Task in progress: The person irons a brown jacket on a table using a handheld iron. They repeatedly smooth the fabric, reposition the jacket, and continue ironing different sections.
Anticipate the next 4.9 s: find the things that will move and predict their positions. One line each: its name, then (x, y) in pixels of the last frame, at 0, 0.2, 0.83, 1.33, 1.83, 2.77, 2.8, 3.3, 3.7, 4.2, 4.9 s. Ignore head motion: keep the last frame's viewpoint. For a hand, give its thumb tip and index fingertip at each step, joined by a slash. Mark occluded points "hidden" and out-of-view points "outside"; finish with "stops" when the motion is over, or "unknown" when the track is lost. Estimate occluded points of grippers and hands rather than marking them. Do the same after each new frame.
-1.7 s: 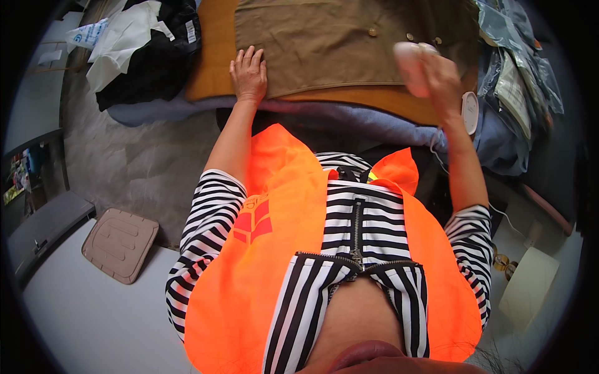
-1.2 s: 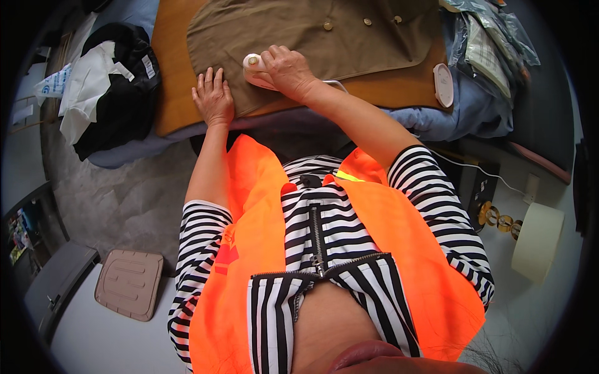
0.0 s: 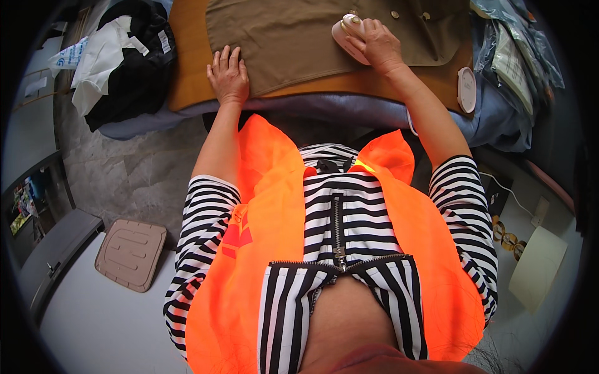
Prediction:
pink handheld iron: (352, 38) (365, 38) (394, 37) (410, 42) (368, 48) (428, 56) (429, 55) (280, 53) (270, 52) (290, 38) (286, 53)
right hand: (347, 36)/(365, 27) (358, 35)/(377, 26) (388, 31)/(407, 26) (403, 34)/(423, 34) (363, 45)/(382, 39) (422, 43)/(442, 47) (421, 43)/(440, 46) (277, 55)/(293, 40) (261, 55)/(279, 39) (281, 37)/(300, 22) (283, 56)/(296, 40)

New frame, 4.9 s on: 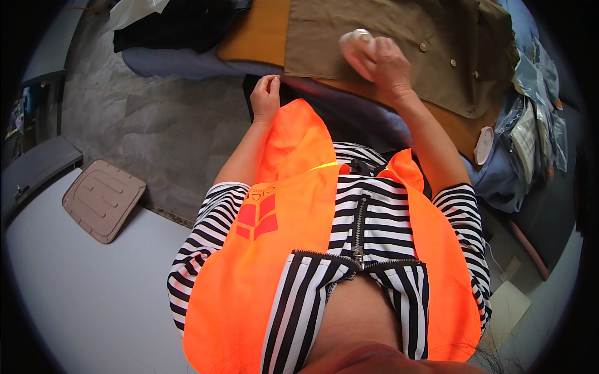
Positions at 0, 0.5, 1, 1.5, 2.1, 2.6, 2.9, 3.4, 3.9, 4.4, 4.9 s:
pink handheld iron: (359, 53) (321, 62) (371, 65) (405, 74) (441, 90) (326, 39) (322, 36) (366, 31) (388, 36) (406, 65) (305, 39)
left hand: (278, 77)/(277, 76) (286, 73)/(286, 77) (285, 73)/(286, 77) (284, 73)/(286, 77) (286, 72)/(287, 76) (290, 73)/(289, 80) (291, 76)/(289, 83) (290, 78)/(287, 85) (288, 79)/(285, 86) (290, 95)/(287, 86) (299, 98)/(307, 73)
right hand: (356, 55)/(373, 47) (316, 63)/(335, 57) (367, 64)/(386, 59) (402, 70)/(421, 69) (439, 80)/(455, 85) (324, 40)/(344, 31) (316, 38)/(335, 28) (358, 26)/(379, 23) (383, 29)/(403, 29) (401, 59)/(418, 57) (302, 42)/(318, 28)

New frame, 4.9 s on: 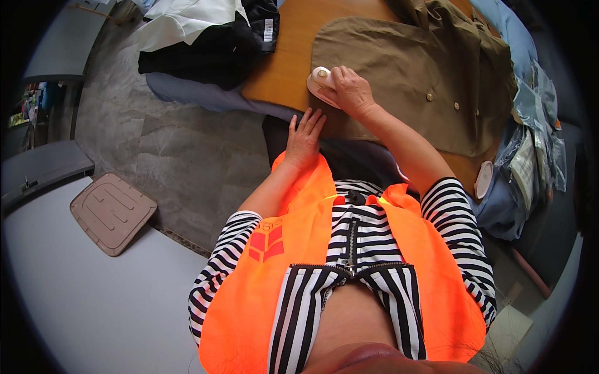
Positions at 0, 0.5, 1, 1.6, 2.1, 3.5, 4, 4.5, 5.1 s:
pink handheld iron: (324, 86) (326, 53) (341, 36) (337, 38) (340, 29) (401, 47) (413, 64) (367, 79) (400, 71)
left hand: (315, 140)/(324, 117) (314, 142)/(324, 119) (313, 144)/(323, 120) (332, 82)/(332, 70) (332, 89)/(331, 73) (349, 58)/(337, 36) (341, 68)/(327, 45) (321, 85)/(307, 62) unknown
right hand: (321, 88)/(336, 76) (320, 55)/(336, 44) (332, 32)/(351, 25) (331, 38)/(347, 29) (332, 27)/(351, 21) (396, 39)/(415, 39) (409, 57)/(427, 58) (363, 78)/(379, 74) (395, 70)/(407, 61)

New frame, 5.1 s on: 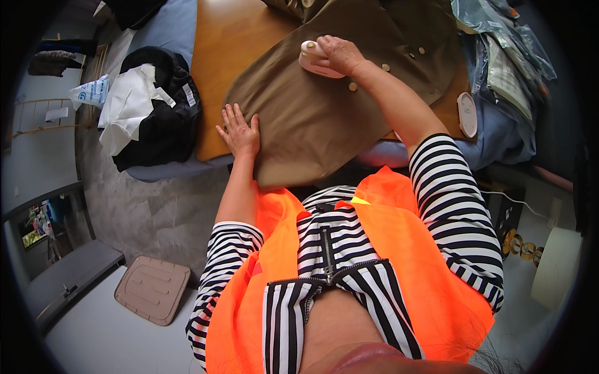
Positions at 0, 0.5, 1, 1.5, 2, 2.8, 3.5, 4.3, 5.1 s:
pink handheld iron: (319, 59) (340, 58) (363, 56) (377, 73) (399, 99) (432, 119) (471, 115) stops
brown jacket with gold buttons: (342, 79) (342, 79) (342, 79) (342, 79) (342, 79) (342, 79) (342, 79) (342, 79) (358, 56)
right hand: (313, 62)/(321, 46) (339, 59)/(346, 45) (358, 53)/(372, 43) (371, 68)/(387, 60) (396, 96)/(412, 89) (430, 112)/(445, 112) (471, 103)/(483, 110) (455, 92)/(463, 89) (381, 118)/(389, 105)

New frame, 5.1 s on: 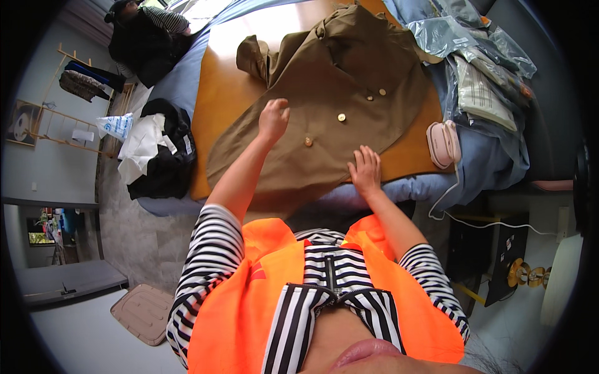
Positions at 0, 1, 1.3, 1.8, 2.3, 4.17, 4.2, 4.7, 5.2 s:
brown jacket with gold buttons: (323, 108) (324, 107) (301, 133) (305, 134) (281, 154) (307, 163) (307, 163) stops
left hand: (289, 110)/(285, 103) (274, 156)/(273, 159) (265, 185)/(267, 184) (242, 118)/(240, 115) (183, 238)/(183, 232) (178, 237)/(180, 231) (180, 236)/(182, 231) (182, 226)/(186, 220) (186, 222)/(189, 218)
right hand: (349, 163)/(356, 150) (350, 168)/(355, 156) (354, 174)/(357, 163) (354, 182)/(355, 174) (303, 132)/(300, 119) (370, 161)/(363, 147) (370, 157)/(363, 146) (372, 156)/(373, 160) (380, 150)/(379, 150)

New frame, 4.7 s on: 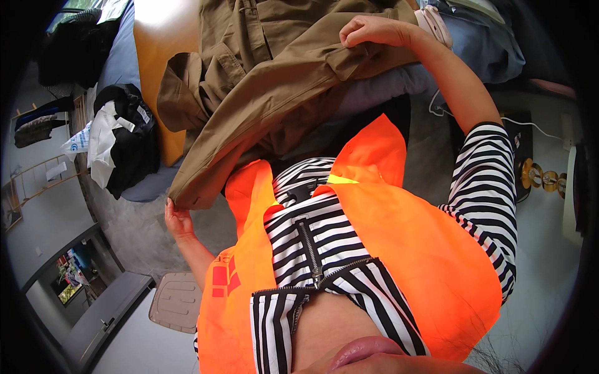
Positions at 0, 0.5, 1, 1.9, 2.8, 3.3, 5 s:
brown jacket with gold buttons: (271, 75) (273, 73) (277, 68) (279, 72) (248, 96) (235, 94) outside
left hand: (168, 200)/(170, 193) (171, 194)/(173, 189) (171, 189)/(175, 185) (175, 192)/(179, 186) (131, 210)/(129, 202) (146, 181)/(140, 171) (76, 73)/(72, 68)
right hand: (349, 47)/(352, 52) (356, 38)/(355, 40) (361, 76)/(356, 78) (372, 88)/(366, 77) (356, 66)/(352, 56) (363, 25)/(358, 15) unknown

